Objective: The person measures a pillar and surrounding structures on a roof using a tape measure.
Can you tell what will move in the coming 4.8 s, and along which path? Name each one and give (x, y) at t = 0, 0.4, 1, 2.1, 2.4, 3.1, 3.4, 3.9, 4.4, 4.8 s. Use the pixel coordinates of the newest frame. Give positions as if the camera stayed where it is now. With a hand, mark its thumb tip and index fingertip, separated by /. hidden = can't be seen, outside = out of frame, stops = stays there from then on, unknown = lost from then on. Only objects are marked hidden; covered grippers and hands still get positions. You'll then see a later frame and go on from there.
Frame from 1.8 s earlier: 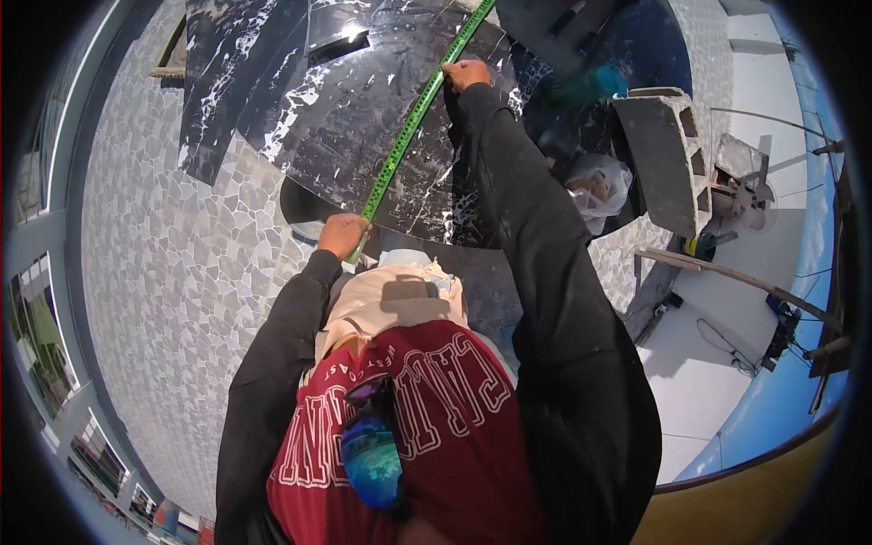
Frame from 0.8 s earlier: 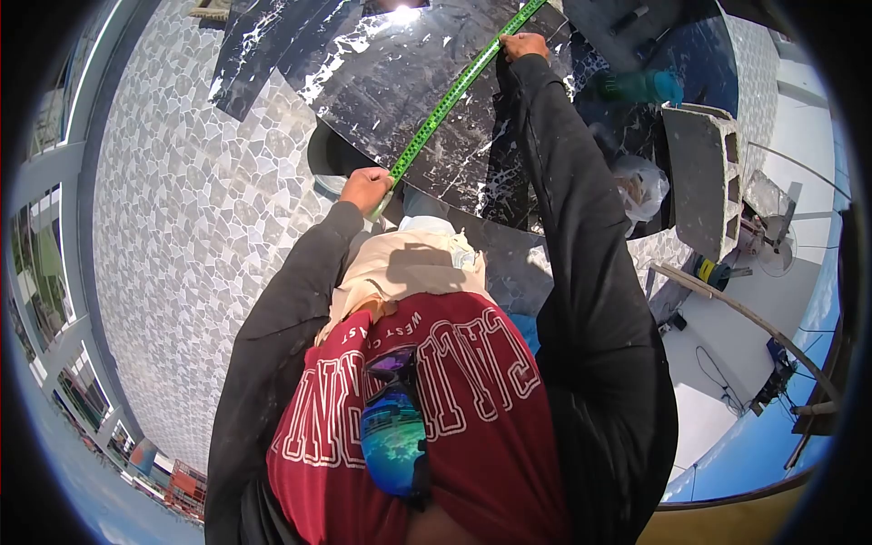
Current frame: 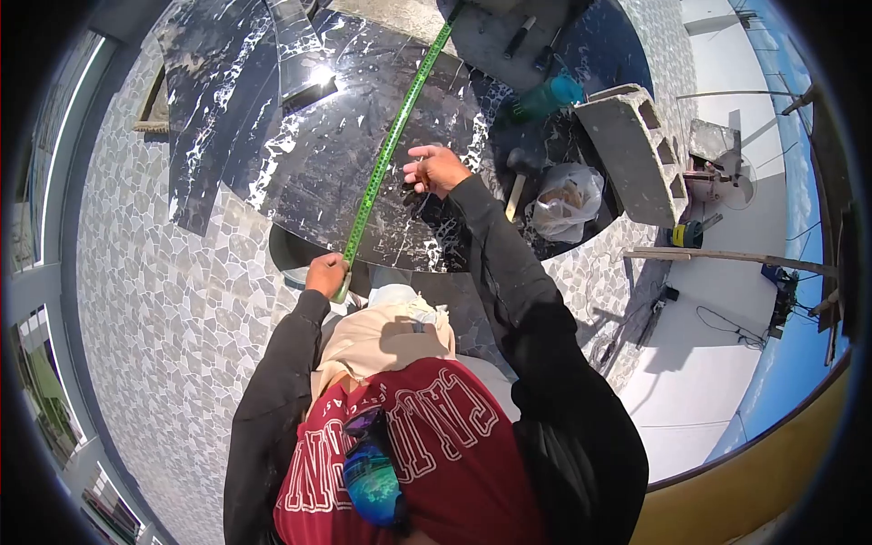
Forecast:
tape measure with green blade: (341, 289) (339, 287) (341, 291) (344, 257) (343, 258) (318, 325) (323, 346) (325, 350) (322, 357) (325, 365)
left hand: (344, 264)/(346, 266) (343, 265)/(347, 267) (344, 265)/(348, 267) (345, 261)/(346, 262) (344, 264)/(347, 265) (314, 307)/(318, 308) (315, 329)/(321, 333) (318, 333)/(322, 336) (314, 341)/(319, 342) (315, 351)/(321, 351)
right hand: (416, 164)/(412, 154) (449, 167)/(444, 158) (474, 24)/(472, 31) (466, 2)/(477, 1) (471, 1)/(480, 2) (473, 10)/(473, 14) (470, 3)/(472, 6) stops

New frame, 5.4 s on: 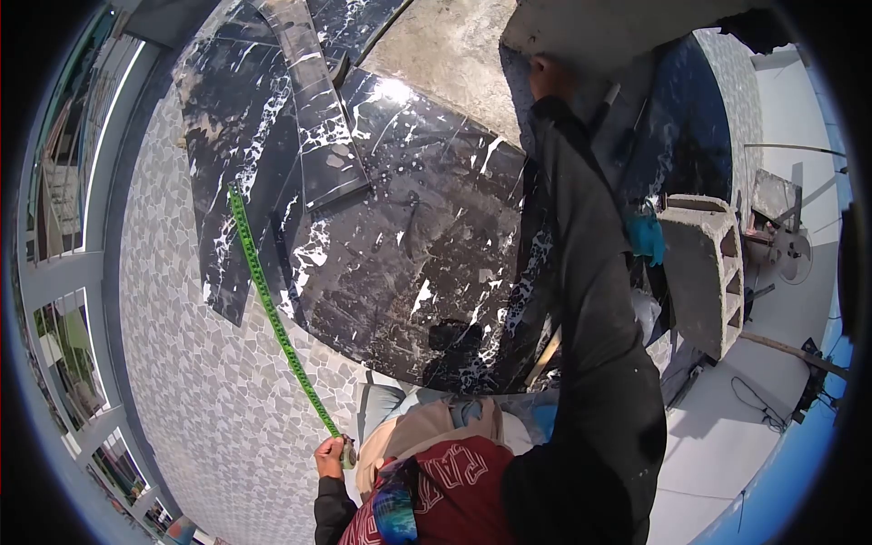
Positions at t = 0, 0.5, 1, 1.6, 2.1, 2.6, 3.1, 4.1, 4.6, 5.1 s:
tape measure with green blade: (347, 454) (349, 454) (344, 451) (352, 458) (340, 452) (335, 432) (484, 406) (605, 439) (654, 420) (669, 390)
yellow pencil: hidden hidden hidden hidden hidden (486, 427) (557, 373) hidden hidden hidden
left hand: (339, 440)/(344, 441) (339, 442)/(346, 443) (334, 437)/(341, 439) (342, 446)/(348, 446) (329, 438)/(335, 438) (326, 414)/(339, 402) (488, 415)/(495, 394) (605, 442)/(607, 423) (662, 434)/(653, 431) (669, 395)/(667, 388)
right hand: (534, 63)/(536, 62) (540, 69)/(540, 66) (544, 65)/(543, 63) (538, 65)/(539, 61) (513, 78)/(522, 77) (482, 419)/(482, 416) (560, 393)/(567, 382) (597, 434)/(603, 425) (638, 421)/(642, 408) (658, 393)/(671, 377)

